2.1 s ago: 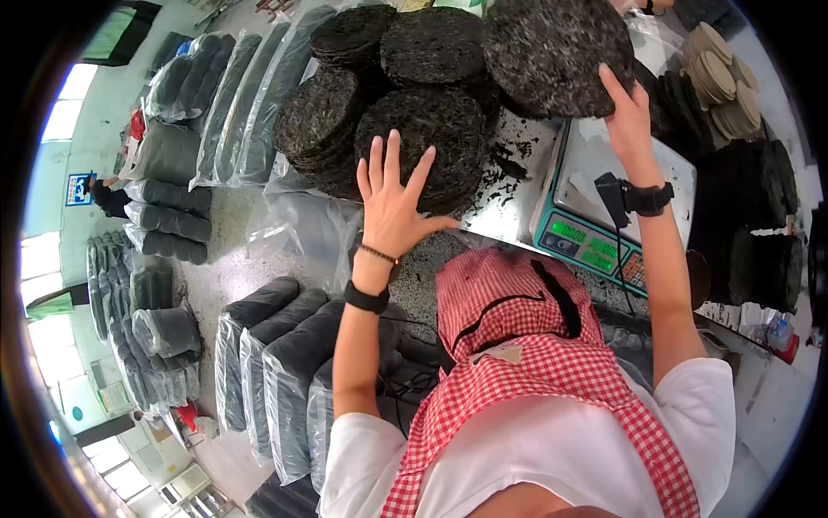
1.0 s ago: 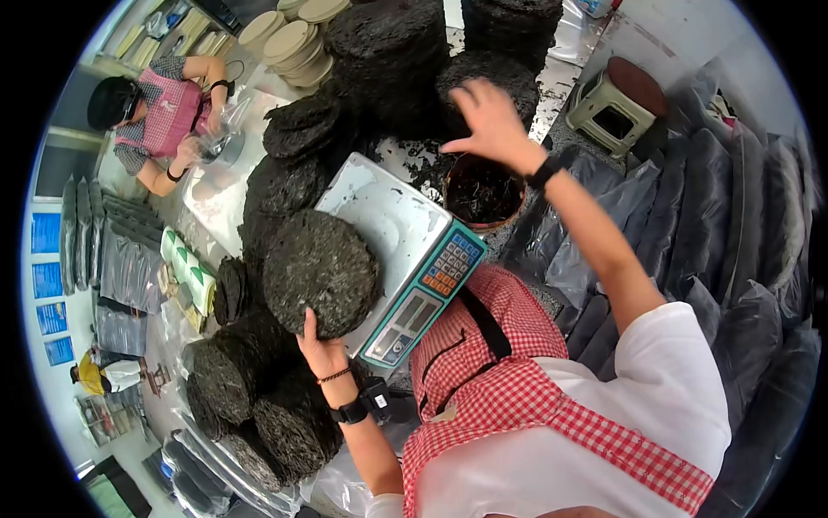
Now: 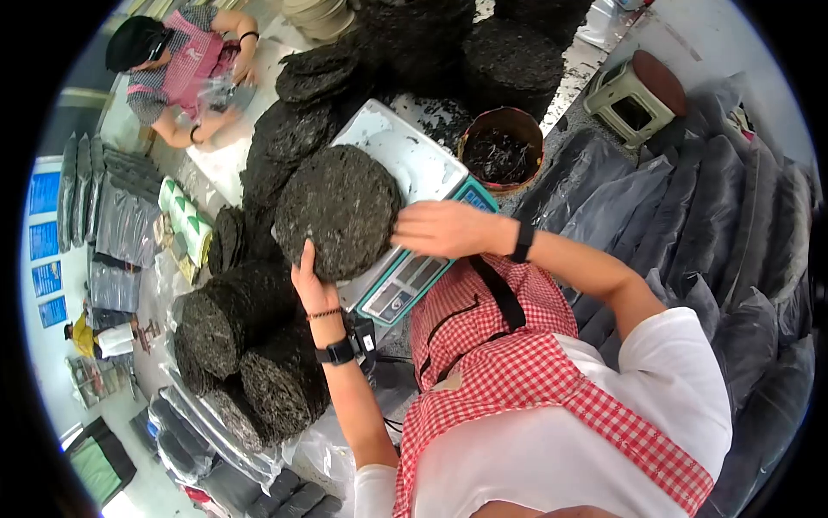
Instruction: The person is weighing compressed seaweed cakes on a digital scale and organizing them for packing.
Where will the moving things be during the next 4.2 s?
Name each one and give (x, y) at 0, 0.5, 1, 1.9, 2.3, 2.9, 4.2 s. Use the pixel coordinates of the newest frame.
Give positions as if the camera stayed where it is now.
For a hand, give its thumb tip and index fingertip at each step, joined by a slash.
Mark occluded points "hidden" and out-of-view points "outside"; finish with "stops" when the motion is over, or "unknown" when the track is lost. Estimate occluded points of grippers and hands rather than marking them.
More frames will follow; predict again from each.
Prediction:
red tin can of seaweed scraps: (501, 150) (497, 153) (505, 153) (591, 45) stops
round dried seaweed cake: (512, 54) (512, 54) (512, 54) (512, 54) (512, 54) (502, 33) (497, 47)
left hand: (308, 238)/(305, 227) (254, 321)/(215, 333) (269, 324)/(225, 327) (300, 237)/(257, 229) (294, 258)/(256, 255) (284, 421)/(256, 424) (282, 252)/(255, 233)
right hand: (420, 234)/(412, 230) (518, 172)/(515, 130) (527, 190)/(535, 176) (590, 39)/(602, 34) (517, 86)/(506, 48) (549, 49)/(542, 30) (518, 48)/(533, 38)

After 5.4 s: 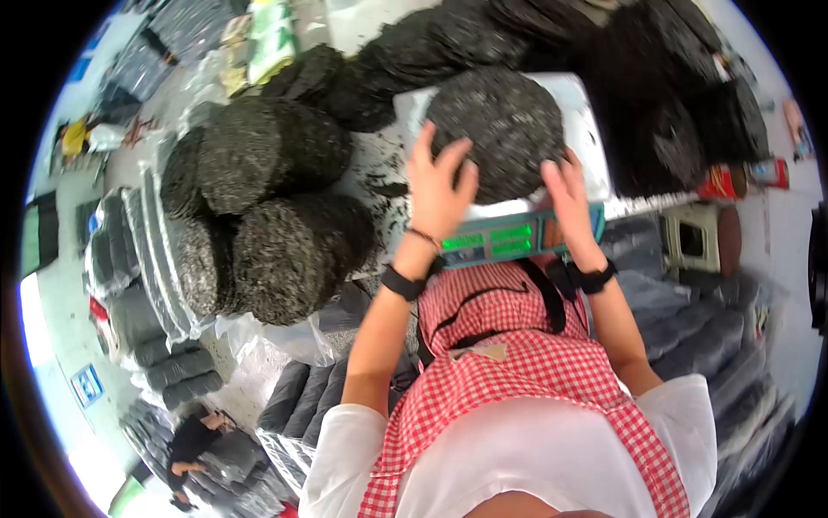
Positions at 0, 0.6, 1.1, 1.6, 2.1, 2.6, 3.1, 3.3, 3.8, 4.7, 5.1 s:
round dried seaweed cake: (494, 133) (393, 55) (326, 71) (327, 60) stops
wrapped seaweed pack with green label: hidden hidden hidden (459, 80) (459, 80) (459, 80) (459, 80) (459, 80) (460, 80) (521, 124) (521, 124)
left hand: (471, 166)/(468, 141) (418, 170)/(392, 133) (322, 313)/(303, 300) (283, 308)/(266, 319) (275, 299)/(254, 304) (256, 316)/(226, 322) (356, 281)/(305, 275) (371, 259)/(323, 241) (395, 106)/(365, 107) (503, 207)/(507, 170) (406, 174)/(357, 143)
right hand: (540, 165)/(554, 150) (420, 41)/(433, 23) (333, 64)/(353, 46) (268, 99)/(265, 72) (335, 319)/(271, 282) (497, 334)/(503, 324) (602, 273)/(602, 270) (609, 267)/(609, 262) (524, 143)/(537, 94) (653, 202)/(642, 186) (649, 229)/(636, 210)

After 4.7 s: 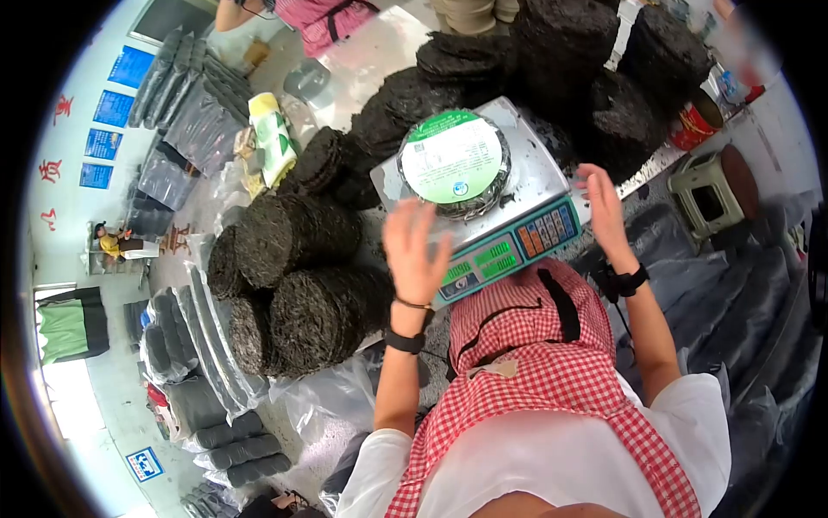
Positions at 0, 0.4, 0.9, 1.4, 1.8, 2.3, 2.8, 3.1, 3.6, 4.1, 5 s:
wrapped seaweed pack with green label: (453, 162) (453, 162) (453, 162) (458, 160) (467, 190) (471, 205) (492, 201) (486, 210) (457, 226) outside hidden
left hand: (444, 232)/(428, 202) (366, 229)/(331, 217) (371, 229)/(337, 215) (417, 151)/(413, 145) (442, 216)/(410, 184) (452, 231)/(415, 210) (468, 234)/(430, 212) (461, 239)/(427, 227) (430, 240)/(392, 221) (390, 297)/(363, 281) (325, 347)/(289, 339)
right hand: (590, 174)/(580, 165) (596, 200)/(584, 190) (584, 210)/(575, 199) (493, 162)/(505, 148) (512, 161)/(504, 132) (507, 173)/(495, 132) (527, 164)/(512, 133) (521, 174)/(507, 137) (495, 207)/(481, 151) outside (255, 285)/(253, 266)

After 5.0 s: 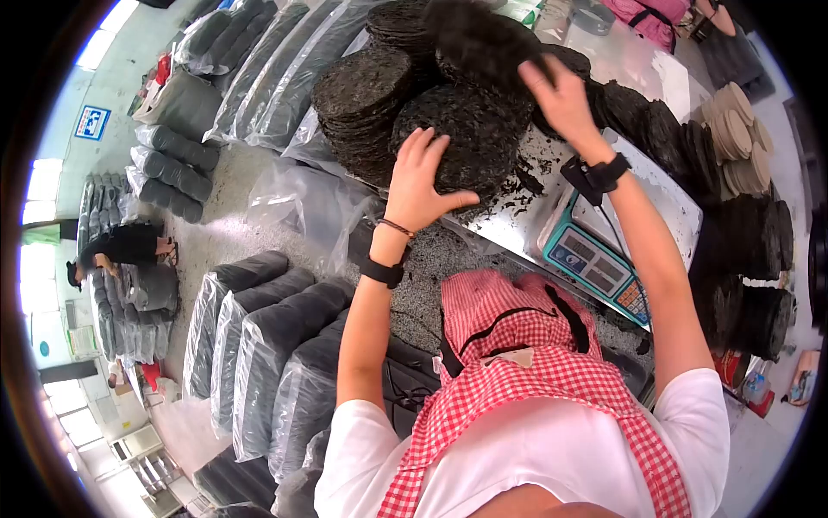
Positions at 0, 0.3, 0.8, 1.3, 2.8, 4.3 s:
round dried seaweed cake: (486, 44) (574, 79) (576, 144) (620, 184) (631, 197) (674, 226)
round dried seaweed cake: (453, 139) (453, 139) (500, 107) hidden hidden hidden
round dried seaweed cake: hidden hidden hidden (747, 330) (733, 287) hidden
left hand: (466, 180)/(446, 133) (457, 187)/(456, 147) (497, 148)/(466, 122) (634, 202)/(615, 156) (621, 183)/(625, 185) (562, 185)/(551, 147)
right hand: (519, 68)/(519, 55) (616, 102)/(610, 92) (652, 174)/(633, 159) (717, 295)/(744, 294) (745, 322)/(740, 317) (683, 251)/(689, 230)

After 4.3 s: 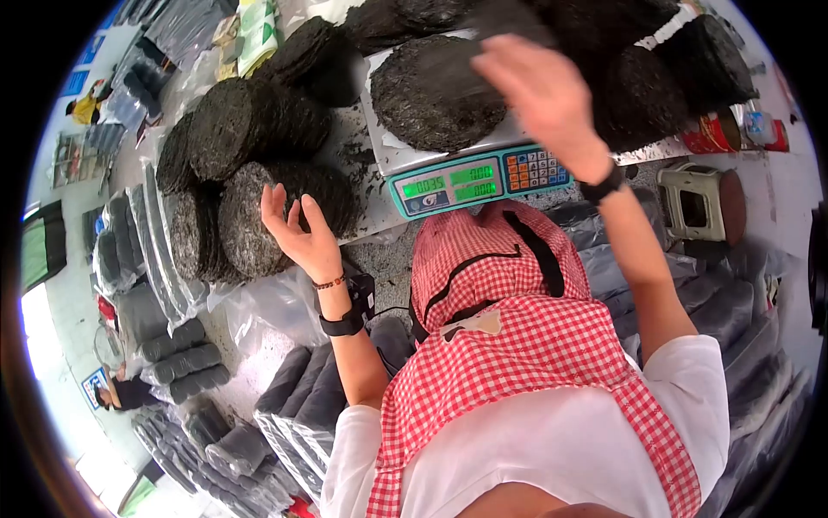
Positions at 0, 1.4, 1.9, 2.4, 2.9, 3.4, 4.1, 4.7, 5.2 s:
round dried seaweed cake: (437, 93) (438, 90) (319, 28) (301, 39) (312, 38) (312, 38) hidden hidden hidden
round dried seaweed cake: (255, 220) (255, 220) (255, 220) (255, 220) (194, 264) (294, 183) (381, 81) (340, 97) (490, 38)
round dried seaweed cake: hidden hidden hidden hidden (217, 248) (345, 106) hidden hidden hidden
round dried seaweed cake: hidden hidden hidden hidden hidden hidden (653, 88) (697, 77) hidden
left hand: (305, 195)/(268, 184) (431, 136)/(390, 108) (278, 262)/(243, 268) (297, 249)/(253, 211) (208, 298)/(198, 283) (276, 235)/(276, 211) (396, 124)/(375, 103) (338, 128)/(333, 113) (540, 127)/(514, 46)
right hand: (483, 99)/(458, 76) (466, 64)/(470, 66) (330, 10)/(342, 14) (312, 28)/(308, 5) (244, 287)/(220, 250) (356, 131)/(366, 106) (639, 112)/(665, 84) (709, 107)/(710, 103) (524, 87)/(518, 57)

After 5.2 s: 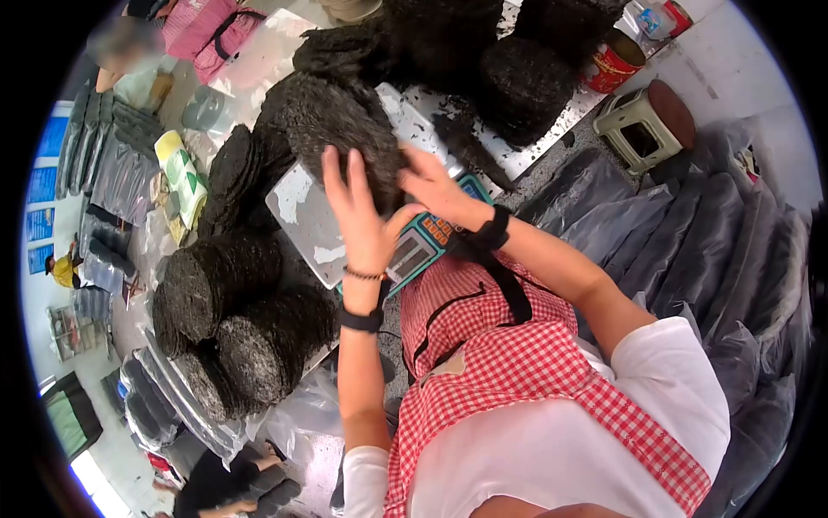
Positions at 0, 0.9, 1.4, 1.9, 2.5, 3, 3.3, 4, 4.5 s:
round dried seaweed cake: (342, 140) (343, 188) (343, 188) hidden hidden hidden hidden hidden hidden
round dried seaweed cake: (528, 75) (498, 92) (348, 158) (340, 187) (338, 201) (343, 197) (350, 190) (265, 123) (236, 149)
left hand: (419, 196)/(353, 147) (264, 276)/(240, 259) (309, 209)/(286, 191) (352, 182)/(330, 160) (259, 264)/(236, 252) (318, 205)/(290, 187) (316, 215)/(291, 212) (271, 380)/(247, 388) (286, 375)/(250, 358)
right hand: (388, 169)/(375, 139) (538, 92)/(556, 80) (368, 112)/(368, 98) (365, 164)/(361, 151) (543, 84)/(561, 70) (365, 165)/(367, 139) (382, 180)/(392, 150) (266, 108)/(274, 99) (250, 138)/(247, 111)

